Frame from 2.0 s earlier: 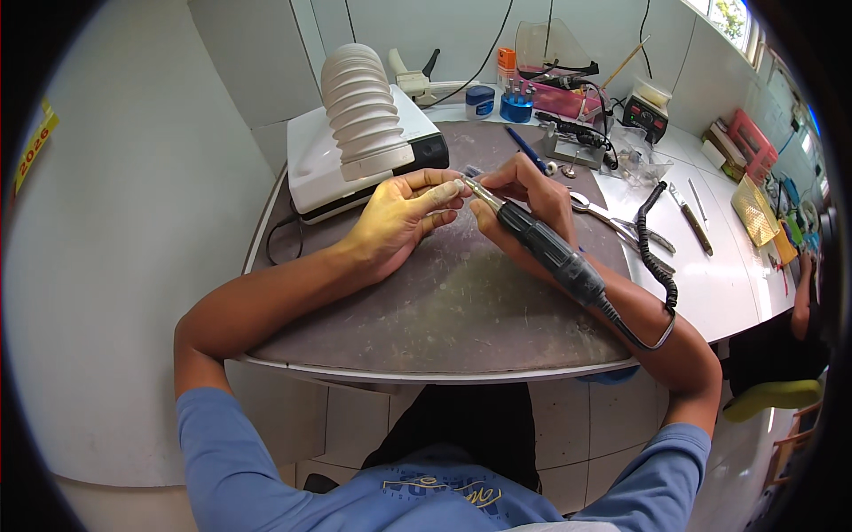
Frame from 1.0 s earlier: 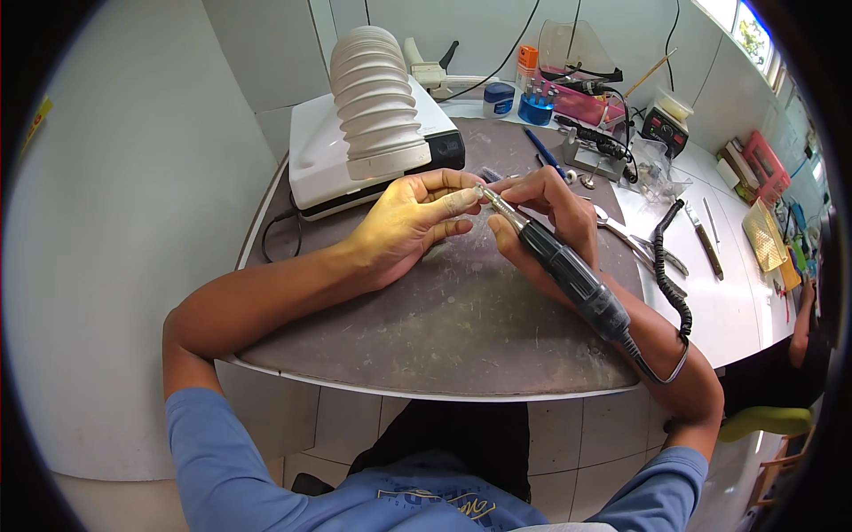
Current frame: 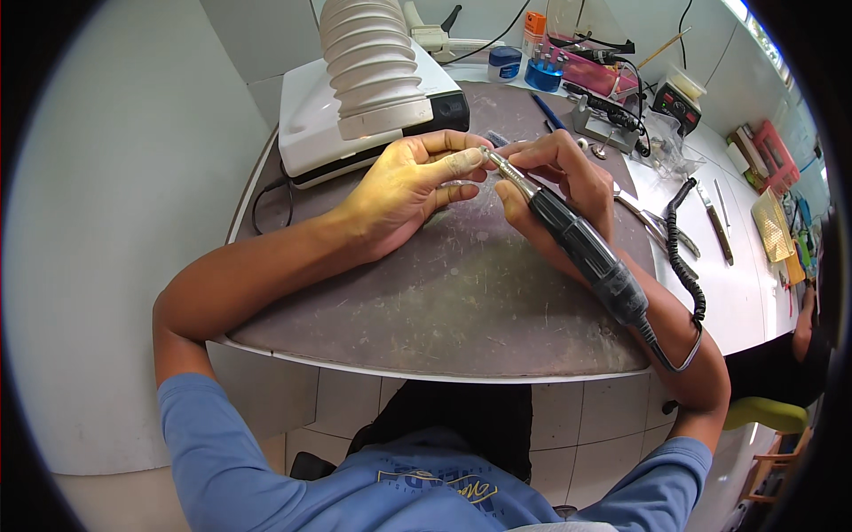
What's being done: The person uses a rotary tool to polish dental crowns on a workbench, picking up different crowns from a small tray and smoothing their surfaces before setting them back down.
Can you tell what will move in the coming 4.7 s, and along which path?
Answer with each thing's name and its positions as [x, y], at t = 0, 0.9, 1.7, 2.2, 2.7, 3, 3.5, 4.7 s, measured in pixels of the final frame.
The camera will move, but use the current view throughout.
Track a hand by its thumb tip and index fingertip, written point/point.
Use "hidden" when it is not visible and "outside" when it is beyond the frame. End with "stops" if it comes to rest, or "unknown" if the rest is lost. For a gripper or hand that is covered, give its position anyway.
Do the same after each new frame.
black and silver rotary tool: [570, 233] [570, 230] [569, 230] [560, 222] [572, 186] [571, 188] [588, 182] [585, 182]
small white dental crown: [483, 153] [484, 152] [480, 152] [490, 170] hidden hidden hidden hidden
left hand: [477, 147]/[490, 146] [480, 147]/[492, 147] [474, 148]/[485, 146] [485, 157]/[488, 145] [386, 279]/[389, 298] [190, 360]/[185, 348] [284, 343]/[295, 321] [418, 412]/[421, 394]
right hand: [502, 186]/[519, 158] [503, 183]/[521, 158] [497, 182]/[524, 157] [498, 173]/[505, 144] [508, 152]/[514, 129] [497, 154]/[503, 131] [506, 149]/[508, 127] [499, 151]/[501, 127]

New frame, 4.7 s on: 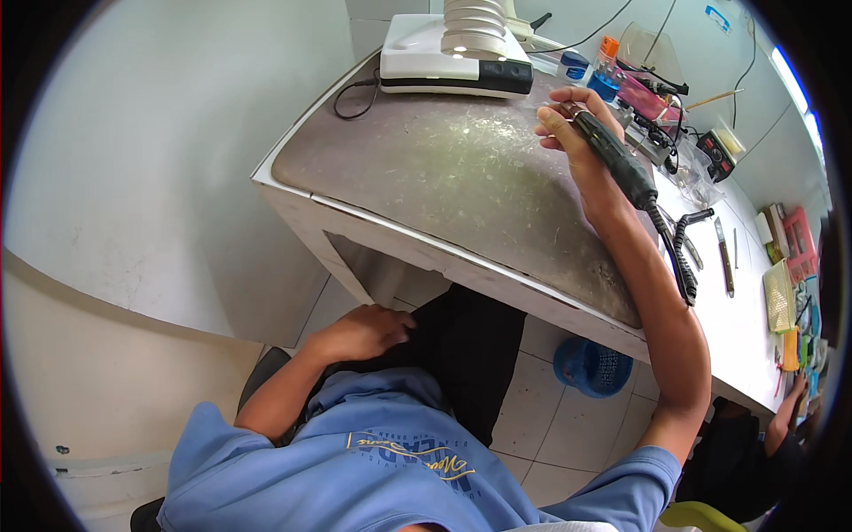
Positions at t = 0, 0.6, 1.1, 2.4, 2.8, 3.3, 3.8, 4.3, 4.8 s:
black and silver rotary tool: [607, 150] [620, 149] [628, 148] [604, 170] [594, 170] [617, 158] [610, 164] [594, 171] [588, 172]
left hand: [403, 337]/[411, 324] outside [351, 517]/[524, 513] [534, 123]/[528, 124] [527, 137]/[525, 137] [529, 127]/[534, 127] [525, 116]/[533, 124] stops
right hand: [545, 105]/[551, 93] [553, 104]/[560, 92] [558, 103]/[564, 90] [540, 126]/[552, 115] [533, 144]/[543, 133] [571, 112]/[567, 112] [566, 148]/[577, 129] [545, 152]/[569, 129] [536, 157]/[559, 134]

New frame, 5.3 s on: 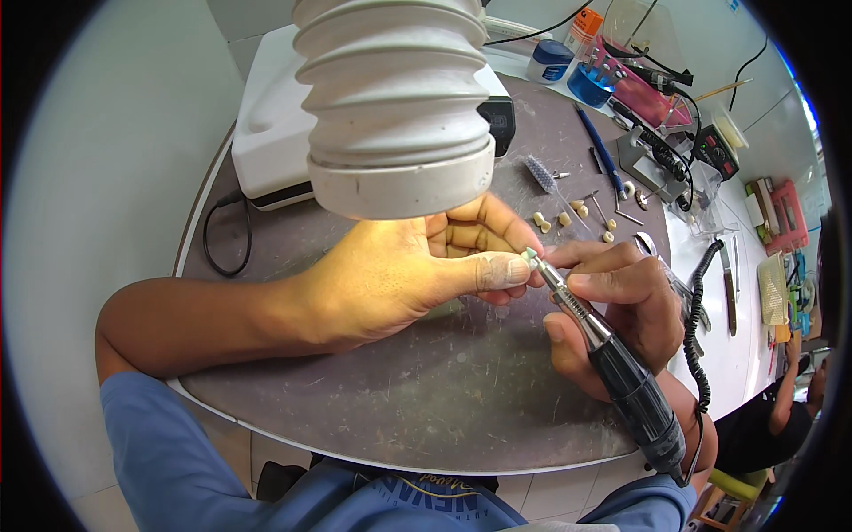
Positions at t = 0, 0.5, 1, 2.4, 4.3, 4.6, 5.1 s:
small white dental crown: [527, 261] [527, 260] hidden [524, 249] stops

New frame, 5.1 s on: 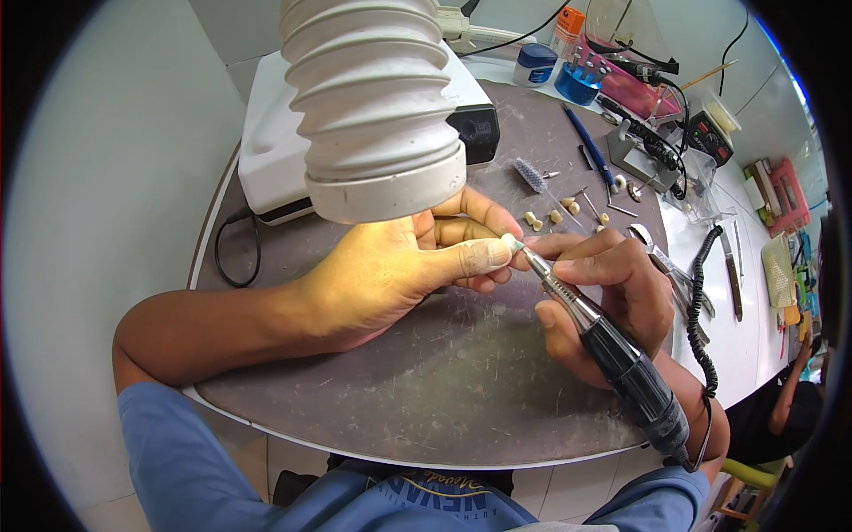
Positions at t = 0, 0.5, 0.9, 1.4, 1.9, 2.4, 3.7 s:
left hand: [510, 241]/[515, 233] [513, 249]/[509, 237] [506, 252]/[501, 232] [504, 249]/[500, 233] [500, 248]/[493, 238] [507, 256]/[497, 239] [501, 244]/[512, 227]

